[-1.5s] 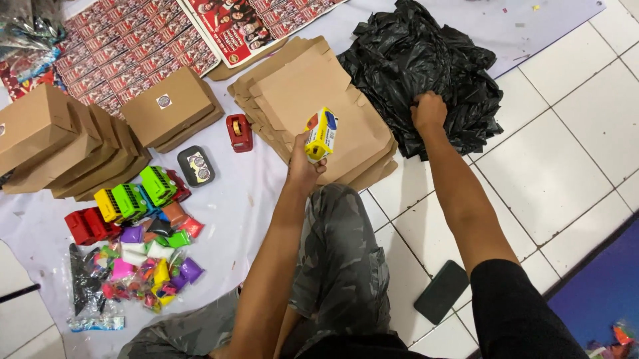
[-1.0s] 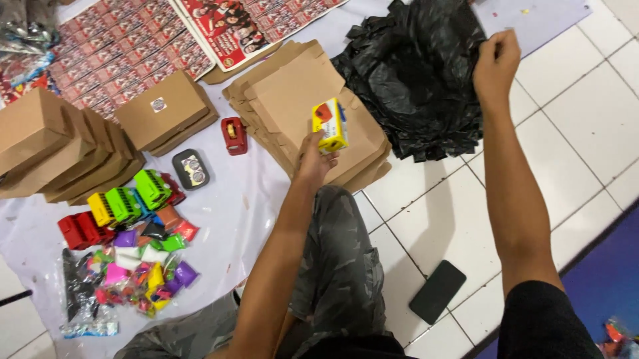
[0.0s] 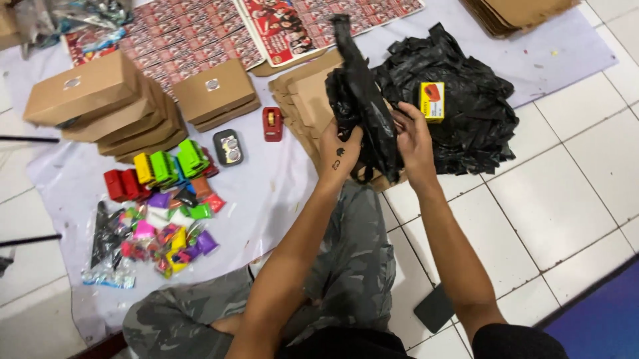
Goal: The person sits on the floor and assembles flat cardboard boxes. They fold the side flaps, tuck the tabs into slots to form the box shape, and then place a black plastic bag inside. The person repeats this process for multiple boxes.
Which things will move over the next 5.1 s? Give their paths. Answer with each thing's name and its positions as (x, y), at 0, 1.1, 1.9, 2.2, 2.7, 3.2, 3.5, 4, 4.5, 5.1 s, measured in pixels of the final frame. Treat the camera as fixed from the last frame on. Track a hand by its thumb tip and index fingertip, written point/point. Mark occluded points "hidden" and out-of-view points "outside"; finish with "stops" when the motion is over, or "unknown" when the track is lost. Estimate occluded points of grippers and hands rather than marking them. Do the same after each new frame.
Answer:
small yellow carton: (431, 101) (431, 101) (431, 101) (431, 101) (431, 101) (431, 101) (431, 101) (440, 101) (467, 68) (450, 99)
bunch of black plastic bags: (361, 105) (274, 145) (437, 137) (498, 110) (457, 101) hidden hidden hidden hidden hidden
left hand: (356, 124)/(354, 119) (262, 156)/(250, 140) (380, 157)/(377, 150) (393, 160)/(388, 145) (371, 161)/(367, 145) (342, 167)/(338, 154) (330, 169)/(326, 155) (319, 169)/(314, 153) (319, 176)/(315, 159) (308, 182)/(304, 169)
right hand: (399, 132)/(401, 103) (301, 169)/(313, 165) (468, 130)/(470, 129) (530, 93)/(519, 93) (472, 79)/(479, 68) (422, 114)/(421, 112) (439, 104)/(438, 111) (430, 105)/(457, 105) (466, 62)/(483, 75) (450, 94)/(481, 83)

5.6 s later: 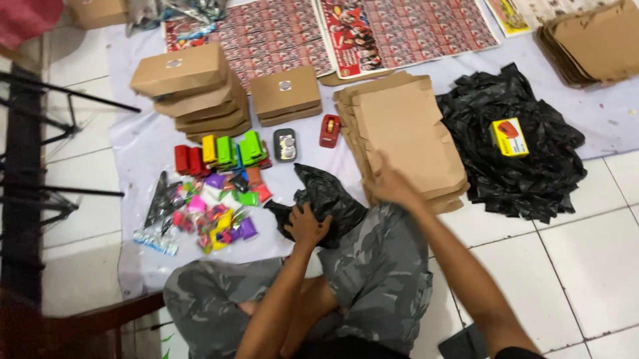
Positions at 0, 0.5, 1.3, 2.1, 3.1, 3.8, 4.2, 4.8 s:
single black plastic bag: (324, 204) (321, 207) (415, 198) (501, 204) (433, 215) stops
brown cardboard box blank with sticker: (407, 137) (407, 137) (407, 137) (407, 137) (407, 137) (407, 137) (416, 121) (411, 112)
left hand: (330, 216)/(308, 205) (317, 225)/(311, 213) (387, 193)/(352, 158) (458, 198)/(460, 184) (351, 183)/(348, 170) (321, 197)/(320, 186) (311, 201)/(311, 190) (299, 201)/(291, 186)
right hand: (364, 182)/(381, 154) (343, 205)/(352, 184) (438, 159)/(425, 164) (505, 208)/(514, 194) (482, 169)/(485, 167) (376, 167)/(398, 155) (387, 155)/(405, 158) (448, 115)/(444, 117)

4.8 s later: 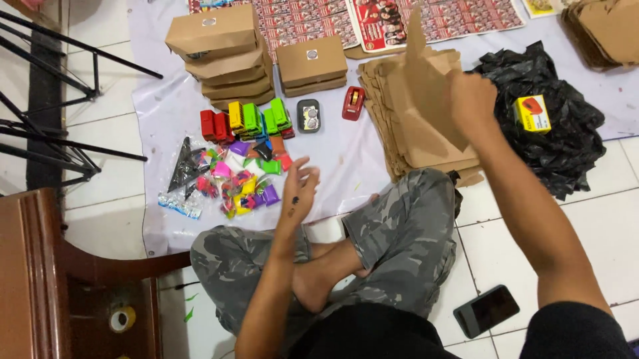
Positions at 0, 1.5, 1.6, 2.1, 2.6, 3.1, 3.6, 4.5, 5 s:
brown cardboard box blank with sticker: (431, 85) (341, 150) (333, 144) (283, 150) (308, 161) (301, 162) (294, 158) (284, 176) (277, 180)
left hand: (316, 172)/(307, 158) (345, 218)/(350, 191) (356, 195)/(362, 159) (316, 137)/(306, 131) (318, 145)/(320, 150) (330, 160)/(328, 149) (321, 158)/(312, 148) (294, 205)/(290, 187) (320, 190)/(316, 165)
right hand: (462, 93)/(458, 94) (379, 111)/(389, 93) (379, 109)/(375, 91) (342, 147)/(329, 125) (346, 151)/(344, 149) (357, 151)/(355, 159) (347, 144)/(351, 147) (339, 149)/(343, 152) (344, 159)/(344, 164)

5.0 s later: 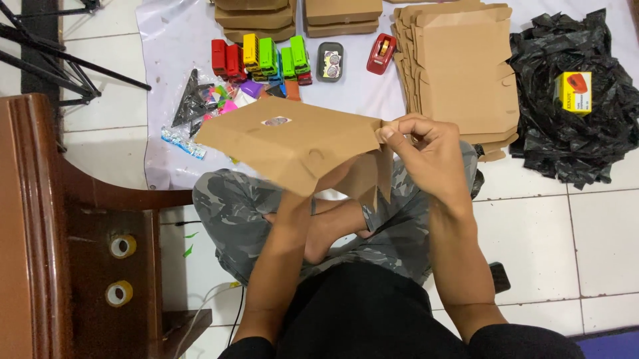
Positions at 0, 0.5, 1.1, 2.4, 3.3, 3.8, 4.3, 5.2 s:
brown cardboard box blank with sticker: (310, 143) (308, 135) (322, 115) (315, 136) (313, 140) (316, 149) (323, 126) (366, 114)
left hand: (350, 160)/(350, 133) (337, 146)/(357, 136) (371, 139)/(373, 131) (363, 130)/(359, 129) (387, 120)/(372, 113) (375, 135)/(370, 118) (364, 131)/(366, 114) (363, 118)/(373, 118)
right hand: (383, 131)/(382, 137) (381, 135)/(381, 138) (382, 132)/(382, 134) (367, 129)/(374, 120) (387, 124)/(383, 123) (385, 129)/(382, 121) (380, 128)/(377, 121) (367, 146)/(400, 97)

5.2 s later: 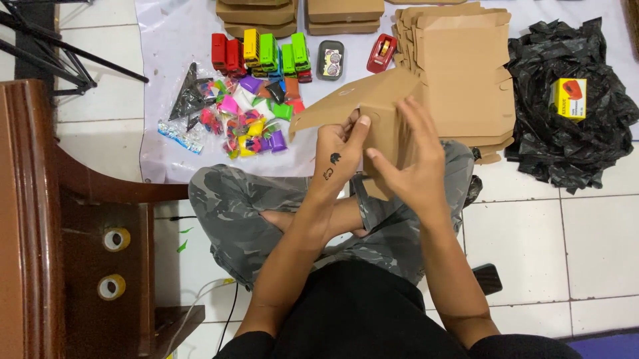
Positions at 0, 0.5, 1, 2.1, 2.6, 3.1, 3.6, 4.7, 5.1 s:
brown cardboard box blank with sticker: (369, 115) (349, 128) (383, 88) (395, 167) (365, 109) (364, 135) (341, 128) (306, 117) (319, 130)
left hand: (366, 118)/(376, 119) (384, 139)/(383, 133) (405, 192)/(393, 139) (351, 146)/(350, 168) (373, 155)/(386, 170) (377, 150)/(385, 152) (372, 138)/(380, 139) (359, 129)/(365, 130) (361, 147)/(368, 149)
right hand: (370, 147)/(405, 98) (385, 132)/(402, 101) (426, 108)/(424, 112) (400, 150)/(387, 154) (380, 149)/(371, 150) (373, 147)/(382, 136) (373, 131)/(381, 132) (378, 126)/(376, 129) (380, 139)/(380, 142)

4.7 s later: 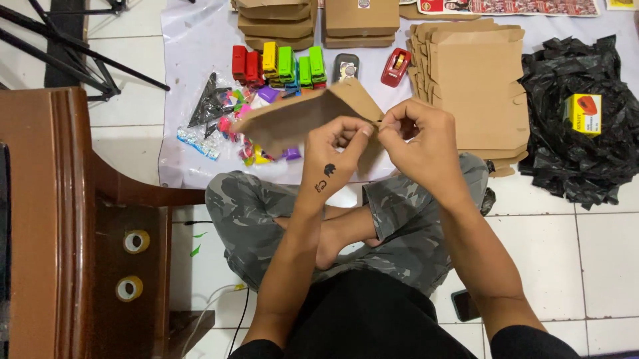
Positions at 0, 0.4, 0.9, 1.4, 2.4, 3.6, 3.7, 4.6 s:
brown cardboard box blank with sticker: (315, 120) (326, 133) (385, 147) (412, 164) (390, 154) (362, 55) (358, 57) (351, 60)
left hand: (366, 132)/(372, 133) (367, 151)/(374, 153) (435, 170)/(434, 179) (462, 199)/(454, 206) (444, 192)/(442, 197) (413, 95)/(417, 97) (413, 96)/(413, 95) (420, 110)/(421, 105)
right hand: (385, 129)/(383, 132) (386, 143)/(386, 146) (441, 171)/(447, 180) (471, 204)/(472, 205) (454, 196)/(451, 196) (444, 86)/(439, 89) (442, 89)/(436, 89) (428, 105)/(421, 101)

